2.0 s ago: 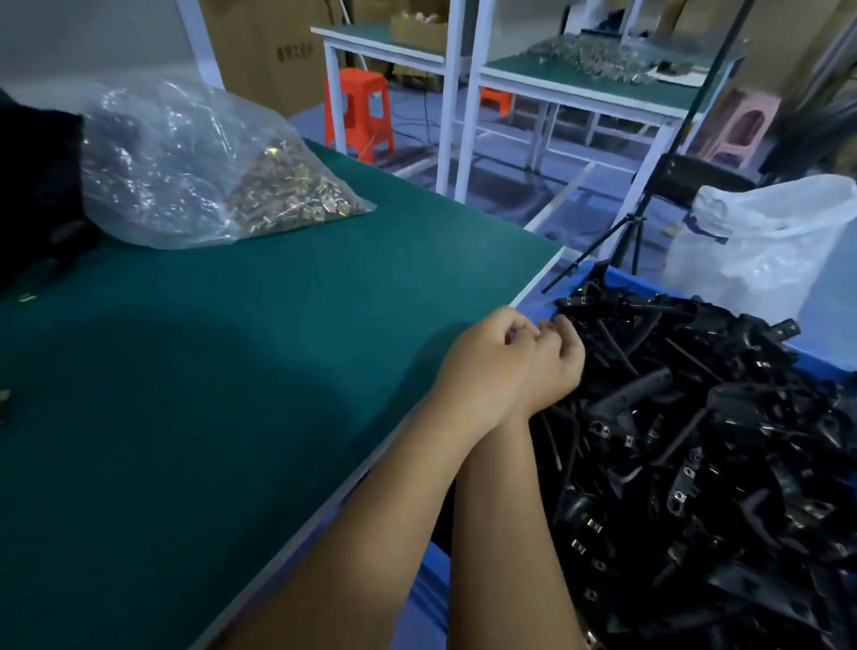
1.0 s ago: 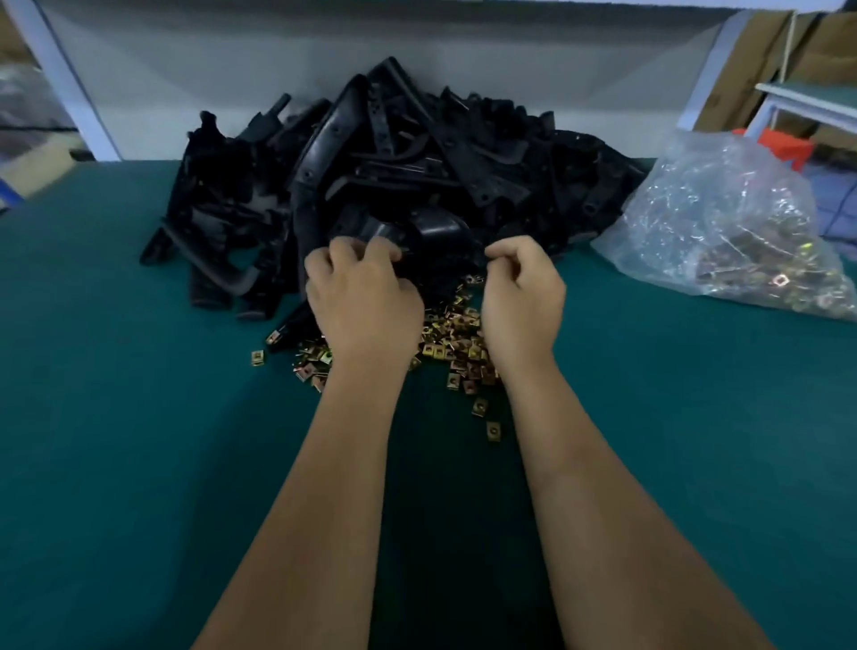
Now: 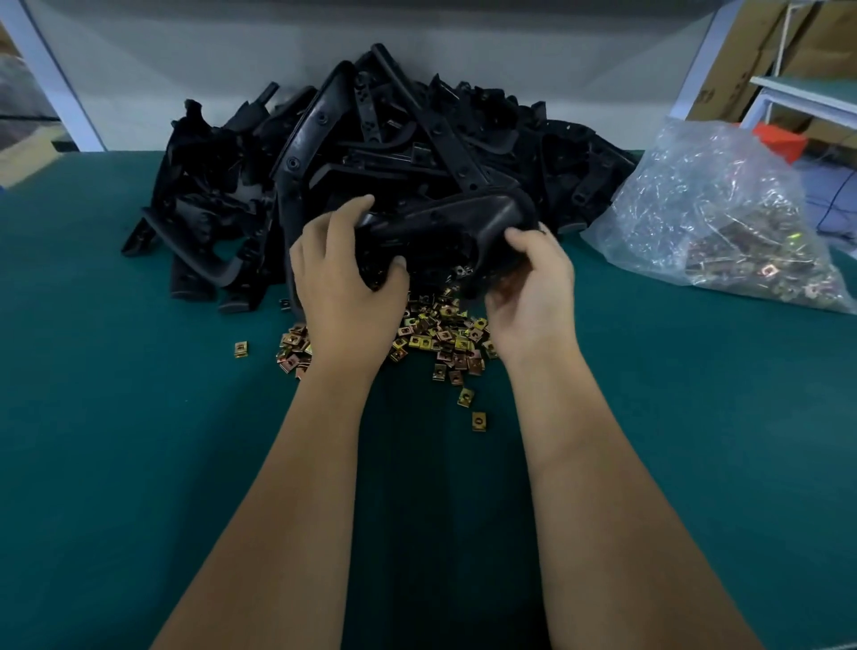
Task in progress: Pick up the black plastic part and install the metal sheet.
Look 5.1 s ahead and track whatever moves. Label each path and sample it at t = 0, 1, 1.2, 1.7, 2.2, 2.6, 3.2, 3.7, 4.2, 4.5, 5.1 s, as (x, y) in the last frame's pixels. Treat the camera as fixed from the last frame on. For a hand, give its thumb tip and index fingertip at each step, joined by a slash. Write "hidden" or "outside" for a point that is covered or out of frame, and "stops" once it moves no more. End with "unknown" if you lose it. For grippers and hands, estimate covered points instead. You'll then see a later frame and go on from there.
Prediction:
black plastic bracket: (439, 230) (388, 221) (374, 226) (353, 228) (340, 229) (339, 237) (338, 237) (338, 237) (337, 236) (326, 237) (340, 240)
copper-colored metal clip: hidden hidden hidden hidden hidden (448, 254) (428, 253) (411, 253) stops
left hand: (394, 260)/(366, 201) (383, 236)/(405, 227) (368, 244)/(381, 222) (397, 251)/(379, 228) (404, 258)/(376, 234) (402, 257)/(379, 238) (409, 258)/(381, 232) (412, 263)/(375, 232) (408, 265)/(378, 237) (398, 265)/(367, 235) (404, 261)/(378, 239)
right hand: (497, 239)/(503, 226) (443, 271)/(414, 213) (454, 262)/(466, 185) (435, 302)/(459, 312) (451, 297)/(445, 292) (449, 262)/(449, 241) (437, 253)/(427, 250) (417, 262)/(413, 253) (411, 272)/(405, 251) (415, 275)/(408, 256) (416, 266)/(414, 254)

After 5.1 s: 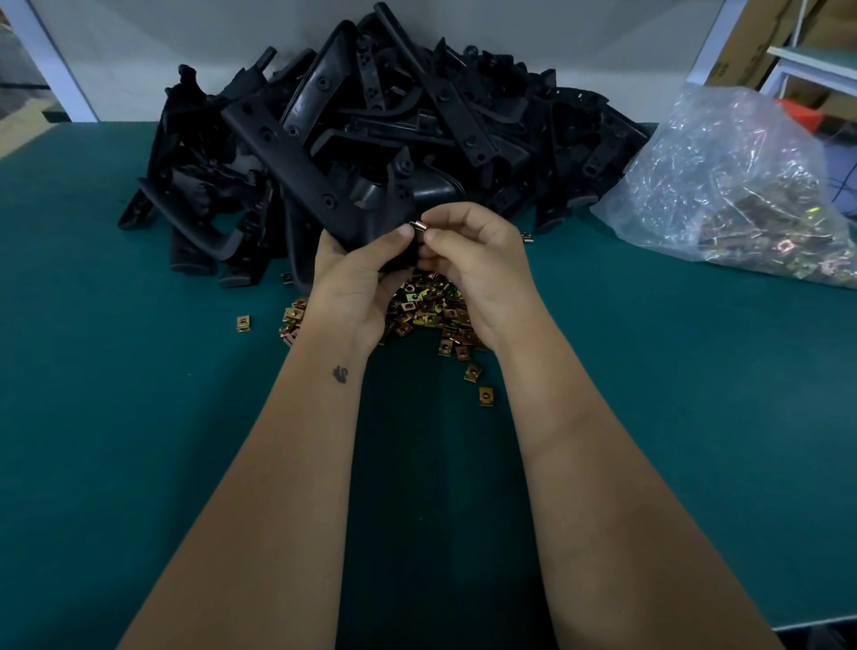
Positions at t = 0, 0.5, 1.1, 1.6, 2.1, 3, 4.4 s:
black plastic bracket: (344, 209) (332, 205) (328, 204) (333, 207) (331, 208) (359, 201) (373, 201)
copper-colored metal clip: (418, 227) (407, 229) (407, 226) (413, 232) (430, 227) (439, 201) hidden
left hand: (410, 233)/(383, 210) (406, 234)/(365, 201) (404, 224)/(361, 200) (409, 229)/(363, 209) (406, 230)/(367, 214) (422, 224)/(398, 199) (441, 253)/(416, 202)
right hand: (423, 238)/(420, 225) (413, 237)/(410, 223) (413, 234)/(404, 223) (428, 231)/(410, 227) (455, 226)/(429, 219) (441, 218)/(441, 206) (438, 221)/(437, 223)

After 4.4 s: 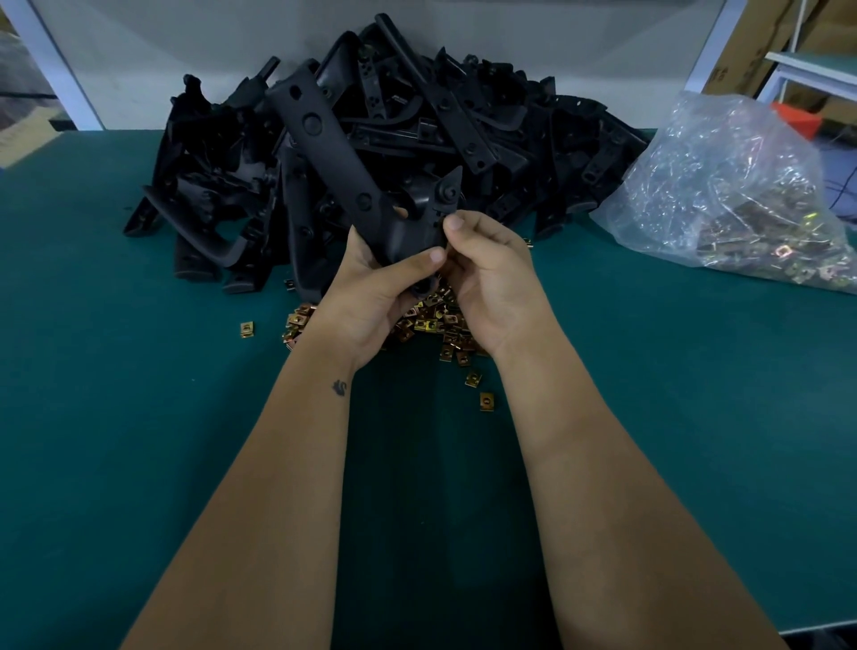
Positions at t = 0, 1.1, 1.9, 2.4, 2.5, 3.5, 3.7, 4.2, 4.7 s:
black plastic bracket: (375, 209) (366, 205) (361, 207) (364, 208) (345, 206) (310, 212) (309, 212) (324, 209) (333, 207)
copper-colored metal clip: hidden hidden (427, 211) (434, 217) (410, 206) (367, 185) (365, 185) (381, 175) (393, 180)
left hand: (442, 260)/(417, 210) (438, 260)/(413, 207) (430, 249)/(408, 210) (435, 254)/(412, 210) (419, 241)/(393, 209) (371, 212)/(348, 200) (371, 213)/(351, 204) (386, 227)/(375, 201) (388, 235)/(386, 203)
right hand: (439, 228)/(438, 231) (428, 225)/(436, 229) (413, 216)/(421, 222) (414, 218)/(415, 228) (420, 213)/(409, 219) (412, 262)/(404, 260) (425, 241)/(410, 233) (421, 228)/(421, 212) (415, 232)/(412, 220)

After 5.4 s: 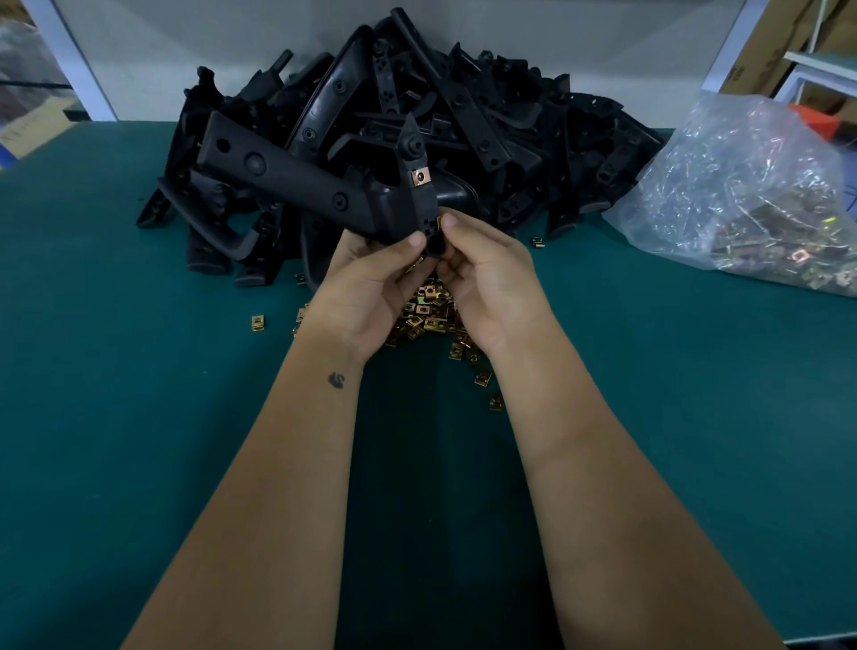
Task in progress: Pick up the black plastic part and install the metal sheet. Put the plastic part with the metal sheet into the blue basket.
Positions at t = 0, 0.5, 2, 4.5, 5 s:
copper-colored metal clip: (420, 176) (423, 183) (398, 171) hidden hidden
left hand: (424, 241)/(412, 205) (424, 246)/(415, 210) (395, 232)/(403, 220) unknown
right hand: (438, 226)/(431, 216) (436, 230)/(425, 236) (399, 229)/(419, 223) unknown

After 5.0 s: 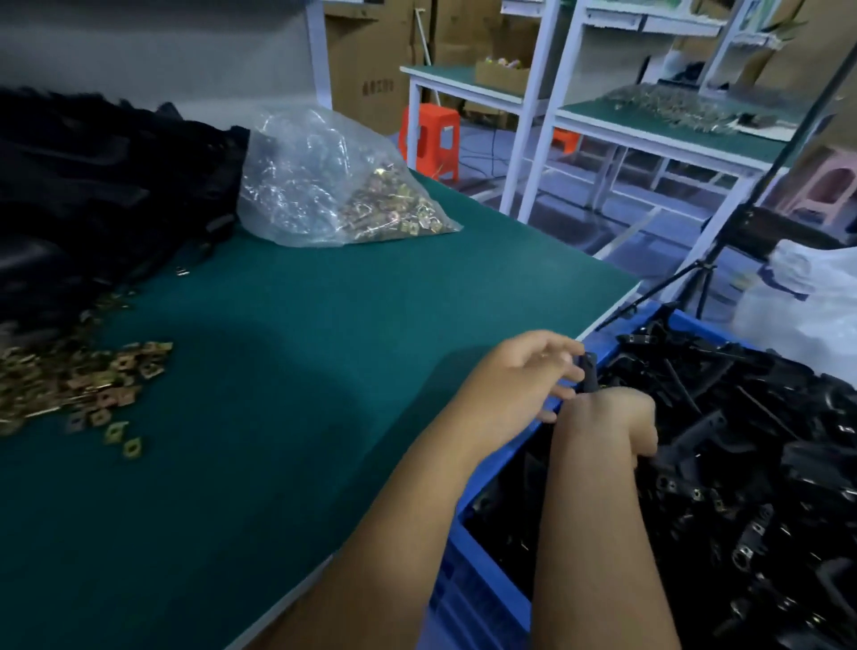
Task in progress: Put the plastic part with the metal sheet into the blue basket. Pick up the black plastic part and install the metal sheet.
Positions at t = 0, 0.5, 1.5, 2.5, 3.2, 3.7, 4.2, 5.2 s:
black plastic bracket: (156, 152) (156, 152) (156, 152) outside outside (13, 292) outside outside
left hand: (556, 353)/(587, 357) (244, 296)/(264, 280) (54, 348)/(85, 336) outside outside outside outside outside

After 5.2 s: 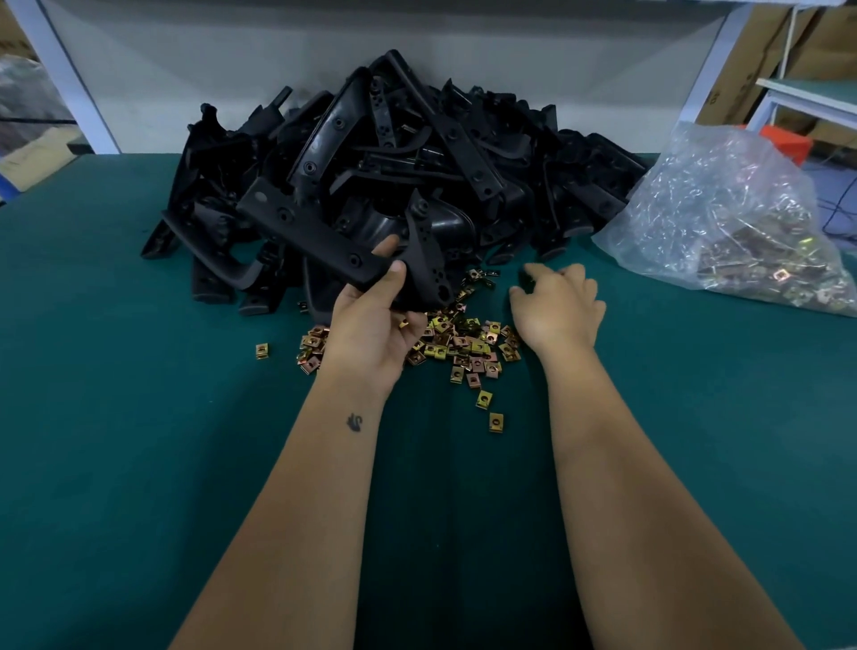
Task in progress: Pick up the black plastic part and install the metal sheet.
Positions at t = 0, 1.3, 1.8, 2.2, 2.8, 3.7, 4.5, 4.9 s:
gold metal clip: hidden (458, 263) (440, 273) (461, 271) (459, 250) (453, 251) hidden hidden
left hand: (404, 267)/(403, 240) (420, 273)/(391, 254) (418, 262)/(389, 249) (411, 256)/(381, 238) (420, 257)/(406, 247) (423, 259)/(413, 249) (431, 250)/(409, 244) (426, 248)/(406, 247)
right hand: (519, 282)/(529, 263) (448, 265)/(450, 257) (453, 264)/(446, 261) (466, 259)/(459, 256) (466, 249)/(460, 258) (450, 254)/(446, 256) (425, 265)/(433, 274) (432, 255)/(432, 270)

